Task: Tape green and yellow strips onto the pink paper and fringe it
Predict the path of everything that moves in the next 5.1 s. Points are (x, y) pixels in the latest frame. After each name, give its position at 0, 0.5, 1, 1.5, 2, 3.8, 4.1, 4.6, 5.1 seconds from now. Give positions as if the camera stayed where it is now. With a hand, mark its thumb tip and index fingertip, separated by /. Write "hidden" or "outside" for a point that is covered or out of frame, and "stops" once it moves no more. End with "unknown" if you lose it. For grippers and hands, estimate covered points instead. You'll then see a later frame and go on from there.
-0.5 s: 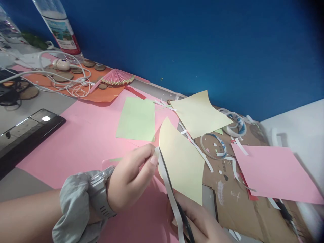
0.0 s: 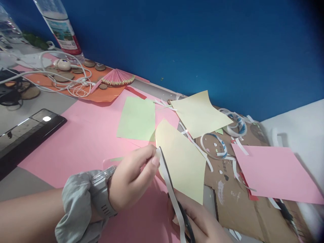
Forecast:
black-handled scissors: hidden (212, 200) (205, 211) (243, 190) (262, 178) (258, 174) (264, 177) stops
pale yellow paper sheet: (182, 162) (177, 154) (177, 154) (177, 154) (179, 158) (264, 203) stops
narrow yellow paper strip: (171, 194) (176, 207) (175, 206) (167, 206) (169, 212) (174, 196) (171, 169) (170, 160) (183, 196)
left hand: (157, 154)/(149, 173) (157, 156)/(150, 169) (170, 174)/(161, 183) (157, 146)/(152, 162) (169, 169)/(163, 178) (172, 160)/(163, 165) (164, 150)/(157, 156) (158, 143)/(153, 149) (172, 157)/(162, 164)

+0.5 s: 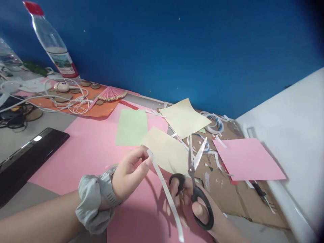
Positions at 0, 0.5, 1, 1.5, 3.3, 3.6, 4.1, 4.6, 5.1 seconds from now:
black-handled scissors: (192, 182) (188, 190) (214, 172) (224, 161) (226, 160) (230, 162) stops
pale yellow paper sheet: (167, 151) (167, 151) (167, 151) (169, 156) (221, 175) stops
narrow yellow paper strip: (168, 192) (167, 191) (162, 193) (165, 201) (166, 185) (162, 165) (162, 158) (173, 184) (169, 164)
left hand: (150, 156)/(146, 167) (161, 168)/(156, 177) (150, 148)/(147, 162) (162, 166)/(158, 175) (162, 157)/(156, 163) (156, 150)/(151, 157) (150, 145)/(147, 151) (162, 155)/(156, 162) (160, 155)/(154, 167)
right hand: (191, 208)/(173, 195) (170, 194)/(174, 199) (198, 176)/(201, 176) (206, 158)/(209, 162) (221, 159)/(221, 161) (168, 175)/(161, 190) (182, 170)/(175, 183) (181, 168)/(175, 164) (180, 164)/(180, 175)

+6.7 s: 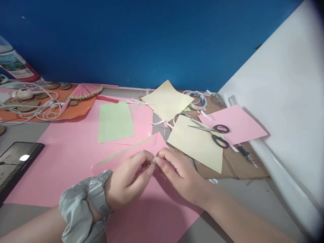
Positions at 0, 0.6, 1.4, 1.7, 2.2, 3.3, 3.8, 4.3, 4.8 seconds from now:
narrow yellow paper strip: (155, 160) (155, 162) (155, 164) (156, 164) (156, 164) (142, 143) (137, 143) (140, 146) (140, 146)
white tape backing strip: hidden hidden hidden hidden hidden (150, 128) (158, 120) (184, 110) (182, 109)
left hand: (151, 165)/(153, 172) (153, 166)/(154, 171) (151, 164)/(154, 169) (152, 167)/(153, 173) (151, 167)/(153, 173) (121, 134)/(119, 140) (119, 135)/(117, 141) (120, 136)/(118, 141) (120, 136)/(120, 142)
right hand: (158, 157)/(165, 170) (157, 158)/(165, 171) (160, 163)/(161, 173) (162, 164)/(164, 175) (162, 164)/(165, 175) (168, 138)/(162, 132) (168, 138)/(161, 131) (188, 127)/(186, 117) (173, 138)/(170, 139)

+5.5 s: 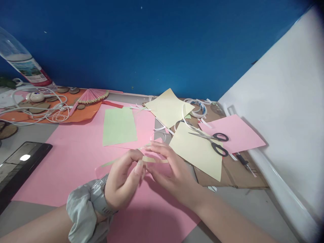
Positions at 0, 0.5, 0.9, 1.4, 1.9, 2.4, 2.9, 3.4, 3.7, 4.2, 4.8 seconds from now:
narrow yellow paper strip: (153, 160) (156, 157) (176, 179) (180, 196) (166, 184) (132, 183) (123, 186) stops
large pink sheet with green edge strip: (152, 206) (152, 206) (152, 206) (149, 209) (147, 225) (164, 228) (155, 225) stops
left hand: (140, 161)/(145, 168) (142, 160)/(148, 169) (131, 134)/(135, 143) (119, 173)/(115, 170) (119, 190)/(112, 190) (117, 197)/(121, 175) (110, 216)/(117, 184) (118, 220)/(118, 182) (117, 222)/(116, 183) (113, 219)/(117, 184) (113, 221)/(117, 188)
right hand: (149, 167)/(147, 148) (163, 162)/(158, 162) (159, 157)/(161, 163) (152, 177)/(154, 182) (155, 162)/(151, 166) (135, 178)/(140, 188) (127, 182)/(136, 190) (130, 180)/(134, 190) (128, 181)/(135, 189) (128, 180)/(134, 188) (126, 180)/(132, 187)

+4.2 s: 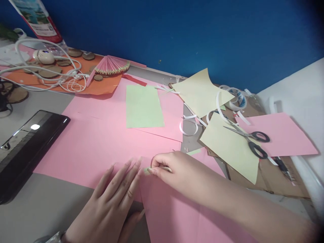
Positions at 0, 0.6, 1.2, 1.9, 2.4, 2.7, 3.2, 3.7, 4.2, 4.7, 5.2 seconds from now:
narrow yellow paper strip: (149, 173) (147, 173) (151, 173) (151, 172) (158, 171) (160, 169) (159, 168) (159, 168) (160, 169) (163, 168) (175, 164)
left hand: (138, 204)/(144, 171) (138, 206)/(143, 175) (146, 217)/(148, 174) (148, 213)/(150, 173) (147, 216)/(149, 174) (147, 216)/(149, 174) (147, 215)/(149, 174) (147, 215)/(149, 173) (147, 219)/(144, 168) (162, 217)/(160, 168) (161, 217)/(159, 169)
right hand: (157, 169)/(165, 179) (156, 169)/(164, 178) (159, 170)/(170, 182) (162, 175)/(165, 188) (170, 164)/(183, 177) (170, 164)/(180, 172) (169, 162)/(180, 171) (168, 162)/(178, 171) (168, 163)/(179, 172) (169, 163)/(178, 173) (194, 154)/(200, 164)

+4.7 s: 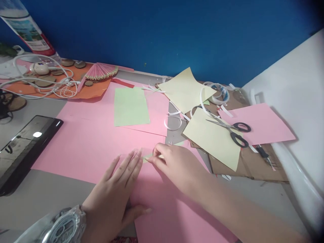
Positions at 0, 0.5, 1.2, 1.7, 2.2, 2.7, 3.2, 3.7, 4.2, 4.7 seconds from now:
narrow yellow paper strip: (147, 161) (159, 156) (158, 156) (155, 157) (170, 150) (172, 155) (167, 156) stops
left hand: (147, 203)/(144, 160) (146, 203)/(144, 161) (146, 204)/(145, 160) (148, 214)/(148, 162) (167, 193)/(167, 154) (164, 201)/(170, 162) (163, 200)/(171, 166) (164, 198)/(172, 166) (165, 196)/(176, 165) (164, 197)/(175, 165)
right hand: (152, 155)/(160, 163) (175, 146)/(181, 155) (173, 147)/(178, 154) (173, 147)/(178, 154) (183, 145)/(190, 152) (187, 151)/(191, 158) (188, 149)/(192, 158) (188, 152)/(192, 158) (189, 151)/(192, 157) (187, 162)/(176, 145)

